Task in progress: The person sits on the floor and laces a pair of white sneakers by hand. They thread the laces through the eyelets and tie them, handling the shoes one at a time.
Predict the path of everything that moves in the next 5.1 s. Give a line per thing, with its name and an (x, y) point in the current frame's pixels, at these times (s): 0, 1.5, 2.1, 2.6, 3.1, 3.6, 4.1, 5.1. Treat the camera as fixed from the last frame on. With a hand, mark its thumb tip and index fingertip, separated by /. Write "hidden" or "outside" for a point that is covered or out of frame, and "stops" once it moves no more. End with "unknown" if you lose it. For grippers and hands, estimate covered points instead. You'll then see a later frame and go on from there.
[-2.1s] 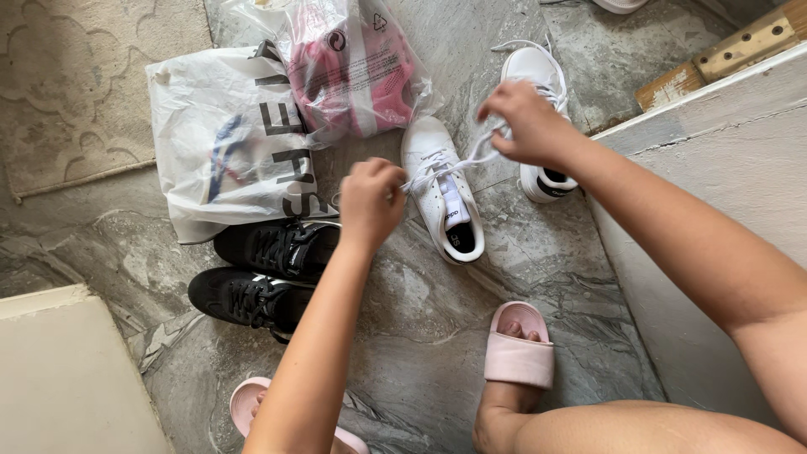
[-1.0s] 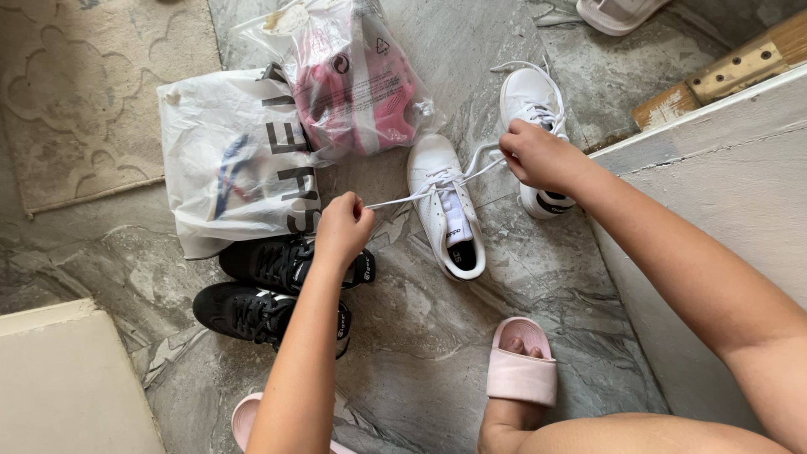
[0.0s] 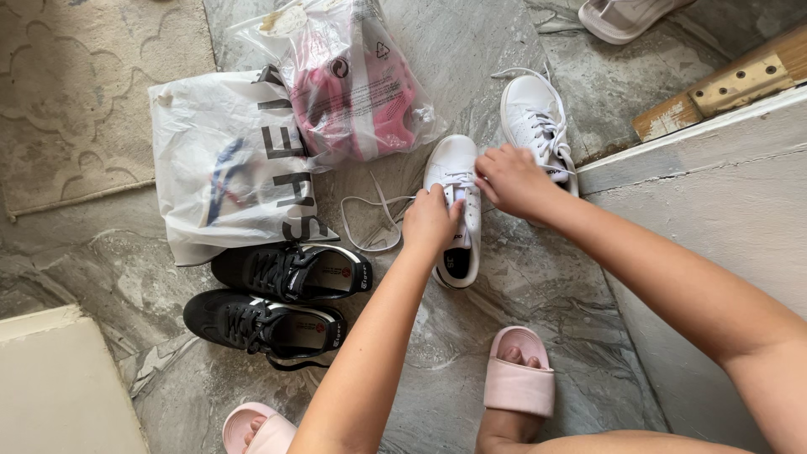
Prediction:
white sneaker: (455, 211) (451, 232) (449, 231) (449, 235) (446, 238) (447, 243) (444, 238) (442, 215)
white shoelace: (451, 188) (441, 208) (439, 206) (436, 210) (437, 208) (437, 212) (427, 210) (424, 188)
left hand: (461, 203)/(440, 199) (430, 202)/(420, 199) (431, 208)/(425, 207) (431, 213)/(423, 211) (432, 204)/(423, 202) (423, 207)/(415, 199) (392, 205)/(378, 198) (346, 195)/(332, 199)
right hand: (474, 186)/(482, 176) (452, 205)/(456, 202) (450, 203)/(451, 194) (441, 199)/(444, 189) (442, 218)/(455, 197) (447, 220)/(454, 206) (450, 210)/(466, 206) (484, 174)/(503, 168)

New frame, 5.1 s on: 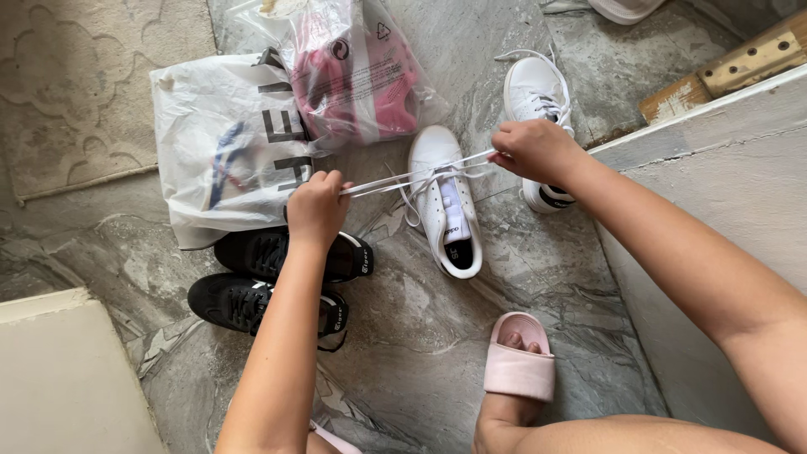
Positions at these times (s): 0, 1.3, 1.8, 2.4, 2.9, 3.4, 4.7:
white sneaker: (445, 203) (443, 198) (454, 192) (456, 190) (448, 210) (449, 212) (455, 229)
white shoelace: (426, 175) (425, 164) (419, 160) (433, 169) (430, 185) (443, 186) (450, 175)
left hand: (347, 183)/(333, 187) (319, 181)/(322, 177) (307, 181)/(296, 181) (457, 187)/(444, 185) (447, 214)/(436, 218) (442, 197)/(434, 200) (455, 207)/(437, 177)
right hand: (488, 160)/(507, 154) (529, 98)/(531, 107) (511, 142)/(522, 134) (488, 164)/(487, 161) (480, 169)/(484, 166) (457, 195)/(464, 193) (459, 153)/(469, 158)

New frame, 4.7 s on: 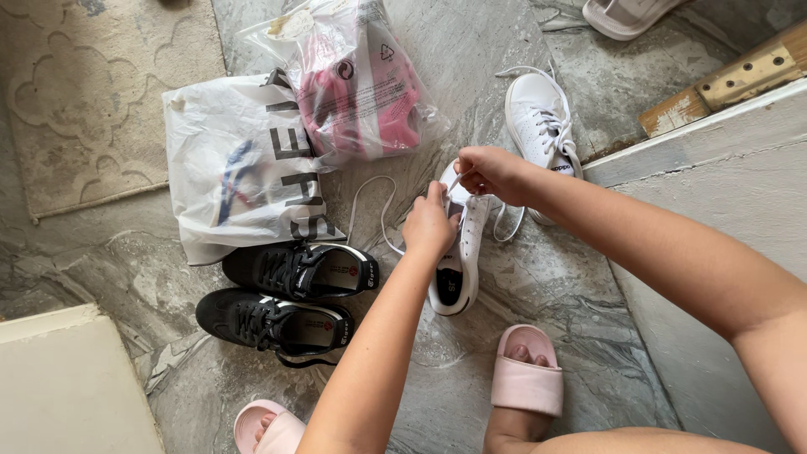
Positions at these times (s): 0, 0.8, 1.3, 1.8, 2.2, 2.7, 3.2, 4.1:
white shoelace: (454, 187) (512, 105) (483, 190) (496, 168) (530, 73) (485, 180) (510, 104) (499, 179)
left hand: (459, 218)/(441, 189) (462, 222)/(452, 189) (480, 199)/(467, 186) (501, 240)/(460, 180) (507, 250)/(454, 178) (492, 243)/(457, 180) (489, 242)/(458, 182) (480, 225)/(472, 228)
right hand: (462, 166)/(472, 170) outside (498, 204)/(486, 184) (488, 142)/(514, 161) outside/(576, 31) (484, 193)/(506, 196) (513, 69)/(519, 92) (526, 176)/(526, 178)

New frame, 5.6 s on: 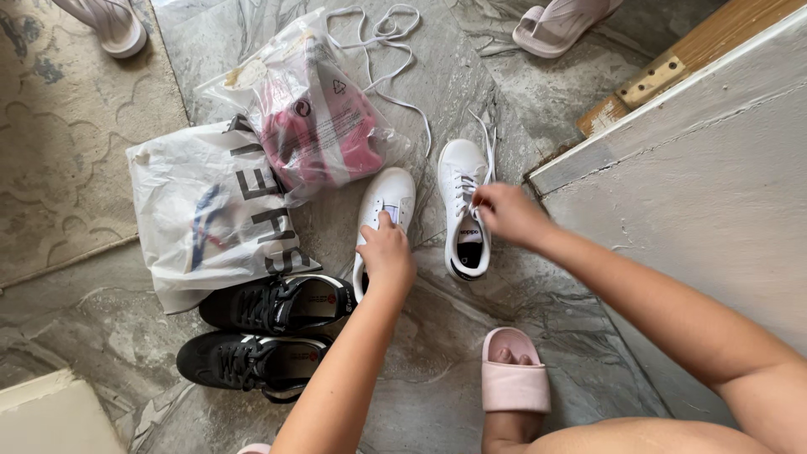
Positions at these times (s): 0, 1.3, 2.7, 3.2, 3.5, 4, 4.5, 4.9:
white sneaker: (465, 208) (455, 210) (440, 193) (437, 194) (439, 194) (436, 197) (437, 212) (436, 210)
white shoelace: (473, 187) (455, 198) (441, 188) (437, 187) (438, 185) (431, 187) (436, 203) (436, 200)
left hand: (401, 249)/(392, 233) (426, 213)/(418, 212) (359, 206)/(358, 229) (362, 205)/(365, 221) (398, 214)/(381, 210) (437, 219)/(422, 219) (428, 216)/(436, 217) (430, 214)/(427, 211)
right hand: (474, 217)/(471, 211) (482, 211)/(481, 196) (496, 153)/(491, 173) (485, 162)/(498, 179) (468, 167)/(488, 182) (455, 192)/(448, 182) (458, 227)/(458, 227) (448, 212)/(448, 209)

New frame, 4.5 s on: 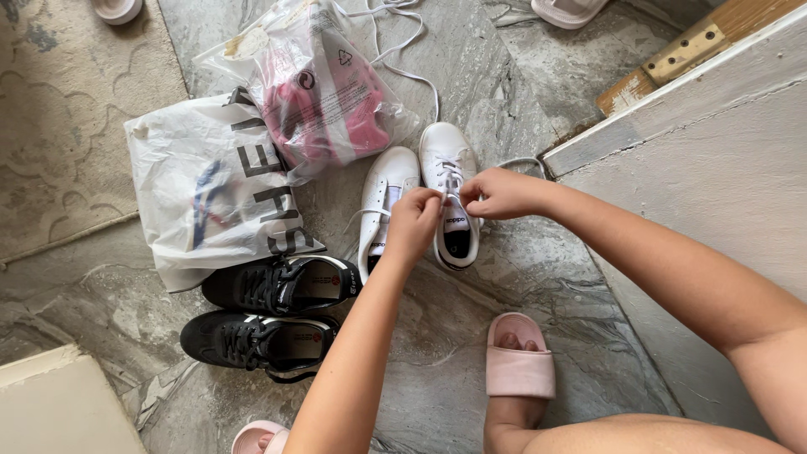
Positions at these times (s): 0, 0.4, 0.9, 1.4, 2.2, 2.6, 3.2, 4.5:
white sneaker: (450, 195) (448, 194) (448, 194) (445, 193) (438, 187) stops
white shoelace: (450, 187) (449, 184) (448, 182) (443, 180) (439, 177) (438, 183) (434, 173) (432, 176)
left hand: (439, 197)/(446, 198) (440, 195)/(437, 192) (432, 186)/(423, 182) (416, 182)/(415, 170) (422, 175)/(418, 189) (407, 184)/(401, 195) (386, 162)/(394, 178) (391, 187)/(395, 174)
right hand: (470, 209)/(470, 209) (460, 193)/(459, 189) (457, 195)/(466, 192) (463, 190)/(467, 184) (455, 183)/(454, 183) (464, 184)/(467, 186) (483, 149)/(478, 157) (457, 190)/(457, 182)

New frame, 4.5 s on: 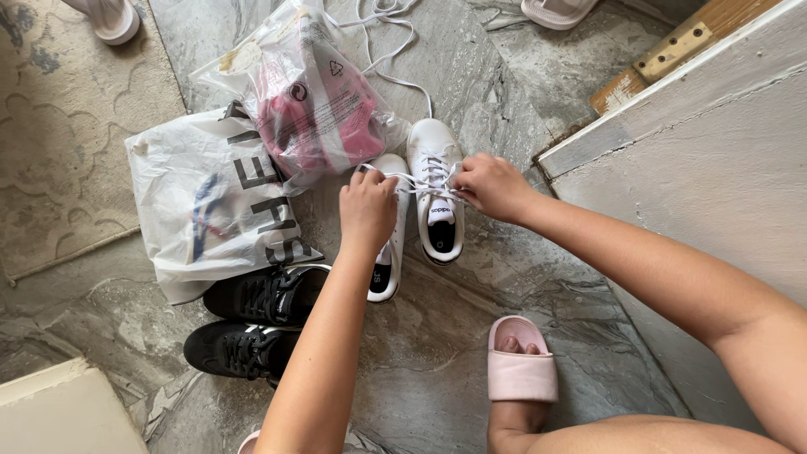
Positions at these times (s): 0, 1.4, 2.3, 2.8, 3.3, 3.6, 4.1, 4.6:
white sneaker: (436, 190) (441, 204) (443, 215) (440, 209) (439, 206) (433, 200) (440, 194) (443, 204)
white shoelace: (431, 183) (440, 185) (442, 196) (442, 196) (440, 190) (433, 182) (448, 175) (447, 192)
left hand: (391, 195)/(394, 182) (436, 210)/(426, 202) (428, 207)/(422, 194) (426, 189)/(426, 189) (409, 184)/(400, 185) (402, 177)/(399, 196) (377, 164)/(388, 184) (412, 195)/(381, 205)
right hand: (457, 196)/(457, 188) (473, 186)/(459, 173) (458, 204)/(460, 188) (457, 187)/(456, 184) (484, 171)/(479, 175) (467, 162)/(470, 173) (494, 139)/(496, 154) (486, 192)/(502, 188)

